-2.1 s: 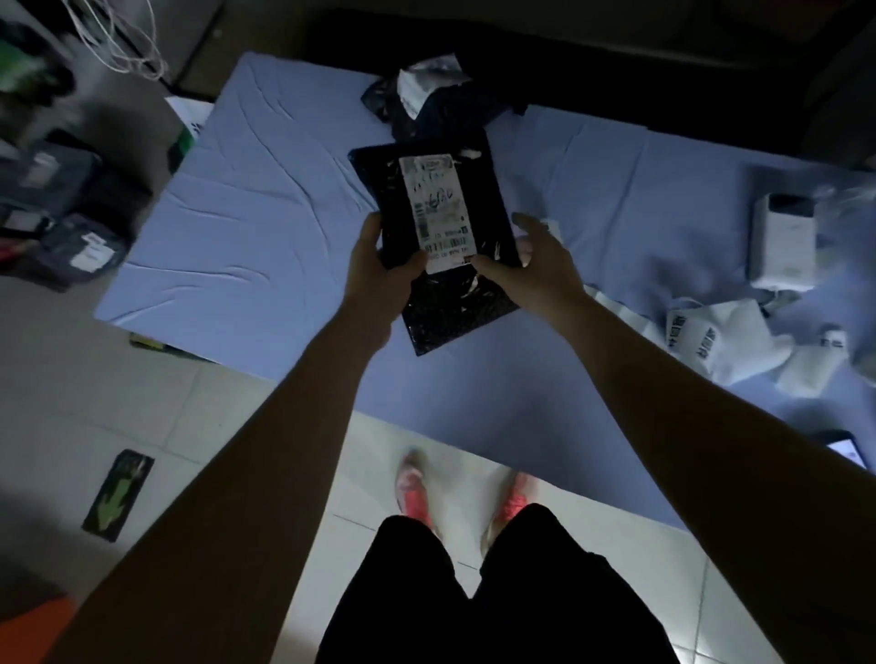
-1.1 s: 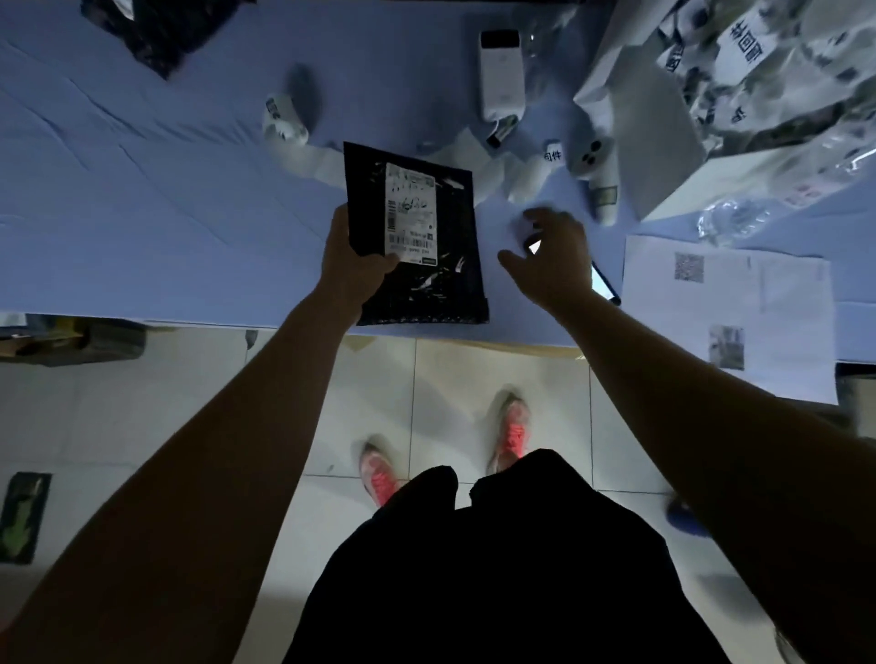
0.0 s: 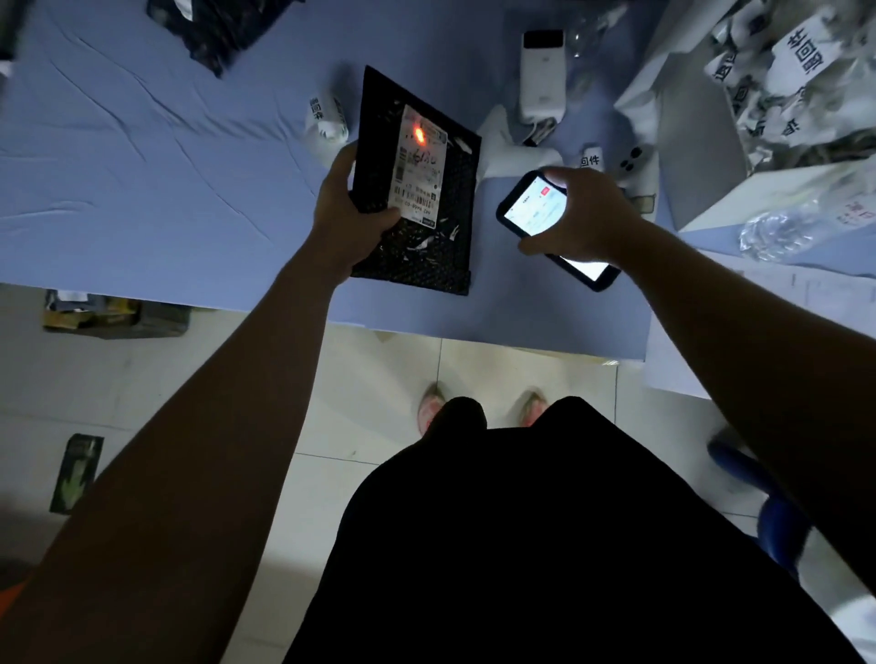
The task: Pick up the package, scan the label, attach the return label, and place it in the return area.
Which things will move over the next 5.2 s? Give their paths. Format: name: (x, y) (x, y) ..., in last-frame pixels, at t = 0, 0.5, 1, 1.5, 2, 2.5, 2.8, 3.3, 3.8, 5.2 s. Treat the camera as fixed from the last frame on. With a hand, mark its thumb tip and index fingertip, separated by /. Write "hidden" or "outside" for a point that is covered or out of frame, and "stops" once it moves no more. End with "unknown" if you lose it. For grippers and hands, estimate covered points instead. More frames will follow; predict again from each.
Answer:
flat black bubble mailer: (416, 188) (400, 187) (397, 159) (388, 173) (387, 228) (370, 224) (341, 225) (350, 232) stops
handheld phone-style barcode scanner: (558, 230) (568, 232) (580, 242) (604, 244) (587, 276) stops
strip of white return labels: (498, 148) (498, 148) (498, 148) (498, 148) (498, 148) (453, 199) (453, 169) (482, 131) (484, 119) (515, 143)
white return sticker: hidden hidden hidden hidden hidden hidden hidden (418, 18) (452, 17) (388, 140)
left hand: (398, 215)/(375, 152) (384, 212)/(358, 148) (383, 191)/(352, 126) (369, 200)/(329, 148) (365, 246)/(322, 217) (410, 223)/(397, 185) (385, 208)/(366, 183) (418, 46)/(408, 4) outside/(451, 4) (397, 141)/(374, 131)
right hand: (521, 251)/(543, 196) (521, 262)/(541, 183) (540, 271)/(550, 191) (574, 264)/(592, 223) (549, 273)/(591, 236) (435, 213)/(448, 175) (441, 150)/(452, 164) outside outside (403, 120)/(409, 83)

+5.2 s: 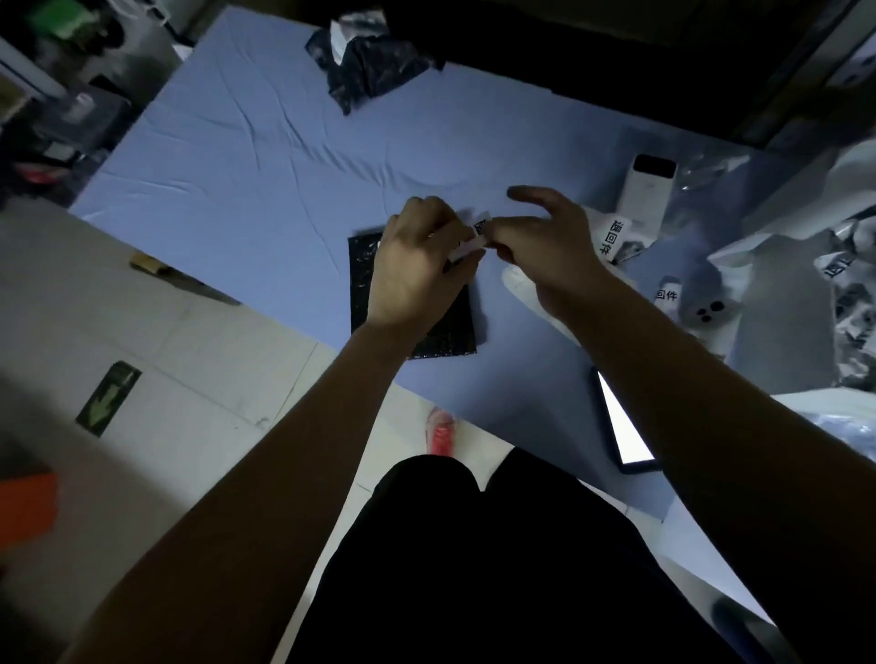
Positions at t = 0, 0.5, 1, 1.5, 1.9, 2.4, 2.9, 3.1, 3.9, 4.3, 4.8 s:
flat black bubble mailer: (412, 294) (412, 294) (403, 290) (403, 315) (315, 298) (41, 271) outside outside (142, 195) (142, 188) (28, 152)
strip of white return labels: (595, 253) (583, 275) stops
white return sticker: (469, 244) (401, 304) (391, 314) (387, 339) (300, 327) (31, 302) outside outside (136, 208) (135, 202) (18, 156)
left hand: (478, 248)/(459, 234) (390, 301)/(398, 300) (380, 319)/(354, 303) (370, 353)/(347, 344) (288, 344)/(265, 331) (46, 325)/(19, 313) outside outside (134, 226)/(134, 212) (134, 217)/(136, 196) (47, 115)/(50, 82)
right hand: (489, 231)/(506, 197) (424, 302)/(418, 297) (419, 311)/(452, 300) (429, 353)/(453, 330) (356, 333)/(375, 297) (100, 297)/(111, 269) (7, 258)/(30, 242) (26, 215)/(45, 206) (164, 222)/(175, 215) (156, 220)/(180, 209) (69, 137)/(82, 111)

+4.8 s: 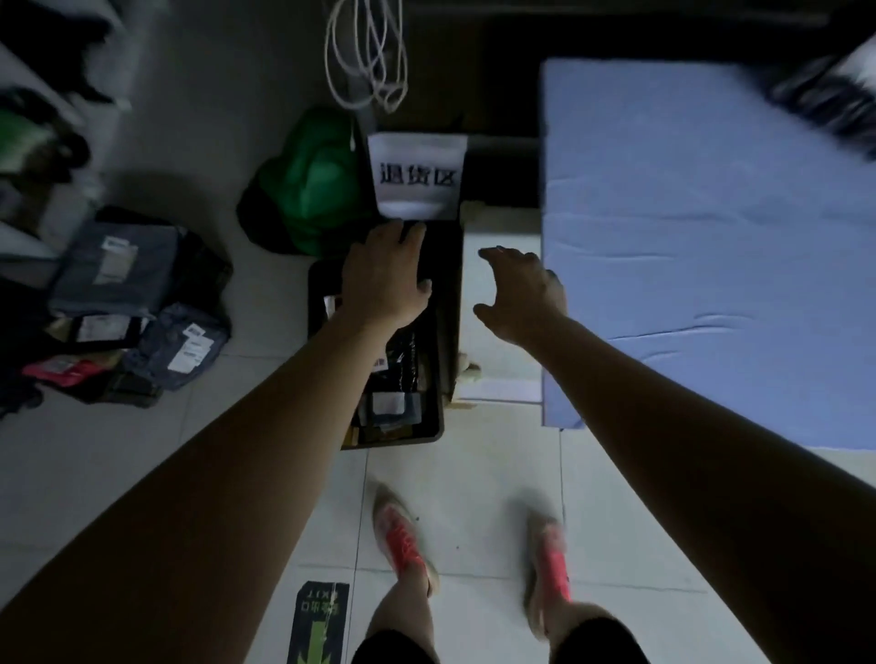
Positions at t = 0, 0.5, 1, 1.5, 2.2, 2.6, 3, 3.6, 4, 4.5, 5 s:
crumpled dark plastic parcel: (828, 93) (828, 93) (828, 93) (853, 94) outside outside outside outside outside outside outside
left hand: (430, 279)/(418, 224) outside outside outside/(844, 51) outside outside outside outside outside outside outside
right hand: (481, 302)/(483, 254) outside outside outside outside outside outside outside outside outside outside

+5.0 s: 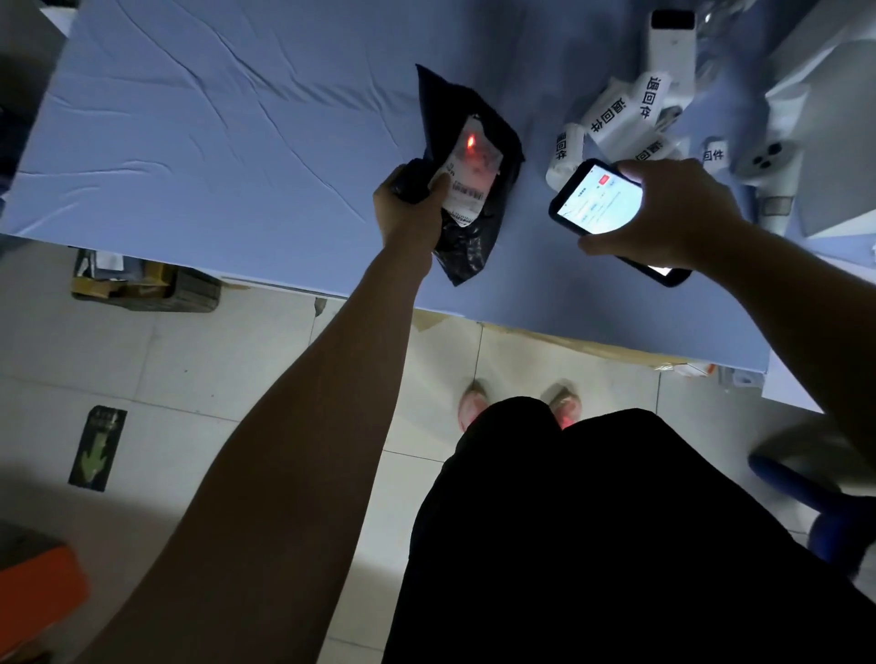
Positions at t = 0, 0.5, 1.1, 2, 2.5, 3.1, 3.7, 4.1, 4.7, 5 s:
crumpled dark plastic parcel: (465, 175) (475, 162) (481, 137) (490, 174) stops
handheld phone-style barcode scanner: (619, 222) (644, 225) (686, 224) (736, 269) stops
strip of white return labels: (616, 126) (616, 126) (616, 126) (621, 153) (636, 146) (612, 165) (605, 178) (605, 178) (619, 212) (647, 187)
white return sticker: hidden hidden hidden hidden hidden (648, 163) (638, 178) (637, 179) (566, 142) (500, 167)
left hand: (447, 184)/(436, 184) (452, 170)/(447, 171) (453, 150)/(449, 152) (644, 181)/(613, 181) (675, 143)/(677, 132) (635, 158)/(627, 142) (621, 171)/(617, 166) (624, 165)/(624, 170) (545, 143)/(548, 131) (487, 160)/(493, 134)
right hand: (578, 248)/(607, 194) (602, 251)/(627, 196) (643, 247)/(678, 195) (695, 270)/(737, 246) (753, 168)/(758, 168) (655, 131)/(664, 106) (644, 144)/(659, 122) (643, 149)/(661, 128) (578, 114)/(585, 114) (503, 157)/(514, 142)

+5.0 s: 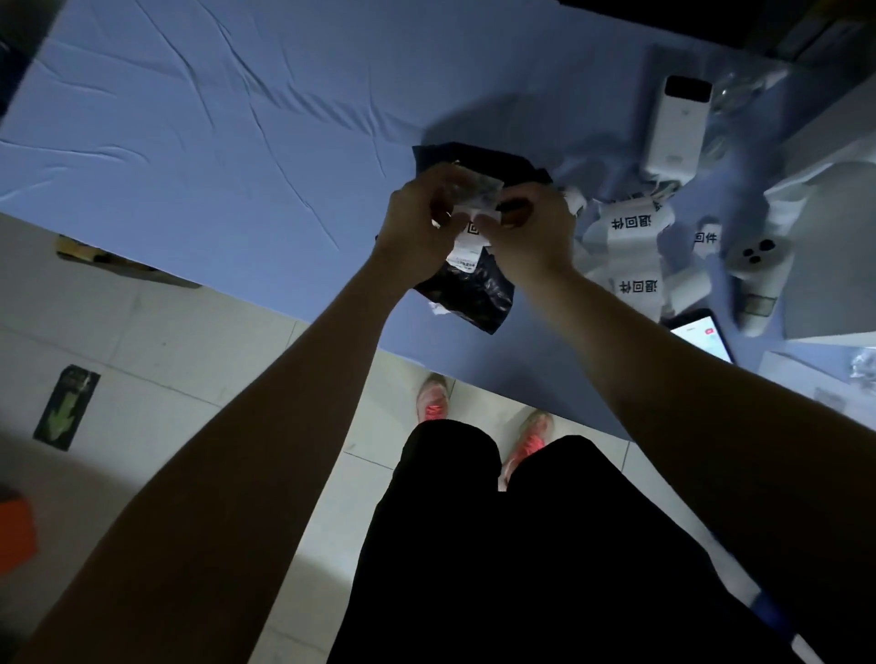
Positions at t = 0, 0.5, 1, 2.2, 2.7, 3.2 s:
crumpled dark plastic parcel: (472, 240) (466, 225) (464, 223) outside outside (67, 177)
white return sticker: (474, 227) (468, 222) (475, 224) outside outside (66, 180)
left hand: (460, 219)/(469, 195) (447, 211)/(432, 200) (433, 267)/(439, 249) outside outside (45, 198)/(59, 197)
right hand: (479, 218)/(493, 203) (487, 217)/(494, 215) (477, 273)/(491, 247) outside outside (72, 198)/(75, 186)

